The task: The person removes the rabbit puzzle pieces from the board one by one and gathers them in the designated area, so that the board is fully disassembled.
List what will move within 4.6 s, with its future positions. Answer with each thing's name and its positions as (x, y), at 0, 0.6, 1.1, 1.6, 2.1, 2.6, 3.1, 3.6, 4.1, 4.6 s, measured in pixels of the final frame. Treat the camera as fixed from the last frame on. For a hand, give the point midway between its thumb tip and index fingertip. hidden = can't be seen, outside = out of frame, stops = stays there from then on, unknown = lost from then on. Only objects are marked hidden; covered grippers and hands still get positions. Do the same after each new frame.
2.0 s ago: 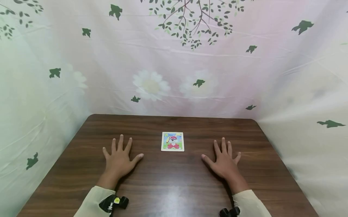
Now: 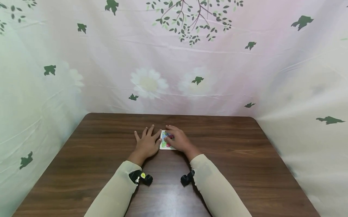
blue and green corner puzzle piece: (165, 134) (165, 134) (166, 133) (167, 133) (168, 133) (168, 133) (168, 133) (169, 133) (170, 133) (175, 131)
right hand: (166, 136) (166, 138) (166, 135) (165, 135) (166, 135) (166, 135) (166, 135) (166, 134) (169, 134) (179, 133)

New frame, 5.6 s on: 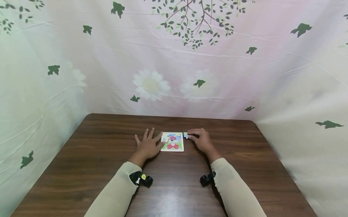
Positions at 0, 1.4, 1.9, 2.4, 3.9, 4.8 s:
right hand: (190, 136) (190, 137) (190, 135) (185, 133) (170, 138) (170, 138)

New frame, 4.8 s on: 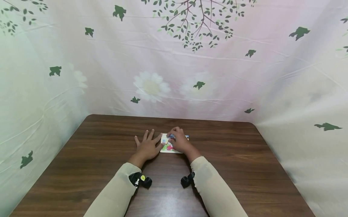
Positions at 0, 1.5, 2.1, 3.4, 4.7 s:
blue and red edge puzzle piece: (172, 137) (172, 137) (172, 138) (173, 138) (187, 137)
right hand: (169, 140) (170, 138) (171, 138) (172, 140) (190, 138)

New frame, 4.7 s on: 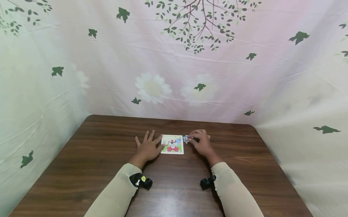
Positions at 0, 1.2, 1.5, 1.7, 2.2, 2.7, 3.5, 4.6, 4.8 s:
right hand: (190, 139) (196, 141) (197, 141) (197, 141) (197, 141) (197, 140) (188, 139) (178, 142) (178, 143)

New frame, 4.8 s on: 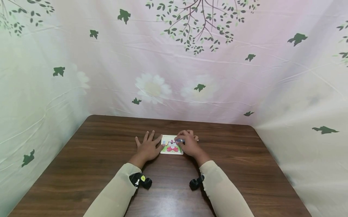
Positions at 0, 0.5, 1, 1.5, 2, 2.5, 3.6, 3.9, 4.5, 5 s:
blue and yellow corner puzzle piece: (179, 140) (179, 139) (179, 139) (178, 139) (179, 138) (185, 137) (199, 138) stops
right hand: (177, 143) (177, 143) (178, 140) (179, 140) (182, 138) (188, 137) (205, 138) (206, 138) (206, 140) (205, 141)

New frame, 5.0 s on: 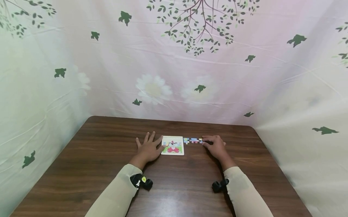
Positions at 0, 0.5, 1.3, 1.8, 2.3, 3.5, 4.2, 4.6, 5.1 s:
right hand: (205, 142) (205, 141) (190, 139) (174, 142) (170, 145) (169, 146) (169, 145) (169, 145) (173, 141)

